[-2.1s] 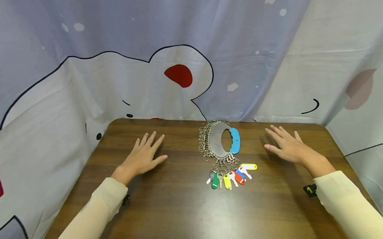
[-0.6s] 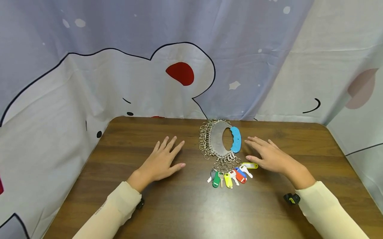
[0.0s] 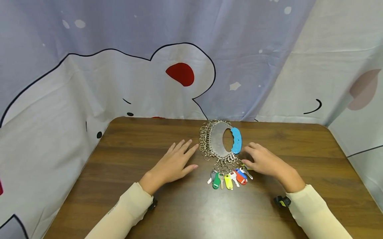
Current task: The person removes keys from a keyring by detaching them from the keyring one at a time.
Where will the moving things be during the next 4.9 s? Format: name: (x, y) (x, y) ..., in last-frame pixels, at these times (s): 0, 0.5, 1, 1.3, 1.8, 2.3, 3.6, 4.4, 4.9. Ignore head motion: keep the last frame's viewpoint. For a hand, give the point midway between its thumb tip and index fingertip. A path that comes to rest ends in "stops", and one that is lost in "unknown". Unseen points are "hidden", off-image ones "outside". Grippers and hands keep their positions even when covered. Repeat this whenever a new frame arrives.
key with yellow tag: (247, 171) (247, 171) (247, 171) (247, 171) hidden hidden (243, 162) (243, 156) (242, 156)
left hand: (196, 155) (206, 154) (213, 155) (218, 154) (228, 154) (235, 158) (235, 155) (233, 150) (232, 151)

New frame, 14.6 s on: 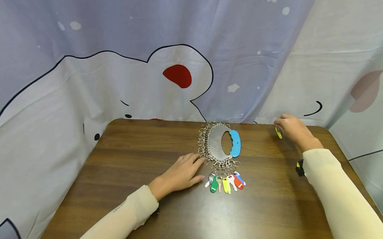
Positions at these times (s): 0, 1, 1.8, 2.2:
left hand: (203, 166) (204, 165) (205, 154) (207, 151)
right hand: (271, 126) (265, 129) (250, 131) (241, 137)

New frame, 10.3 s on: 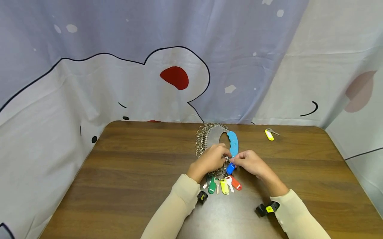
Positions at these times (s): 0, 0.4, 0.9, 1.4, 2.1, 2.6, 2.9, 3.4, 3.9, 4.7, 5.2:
right hand: (230, 162) (230, 161) (230, 158) (228, 156) (228, 156) (227, 157) (226, 157) (228, 155) stops

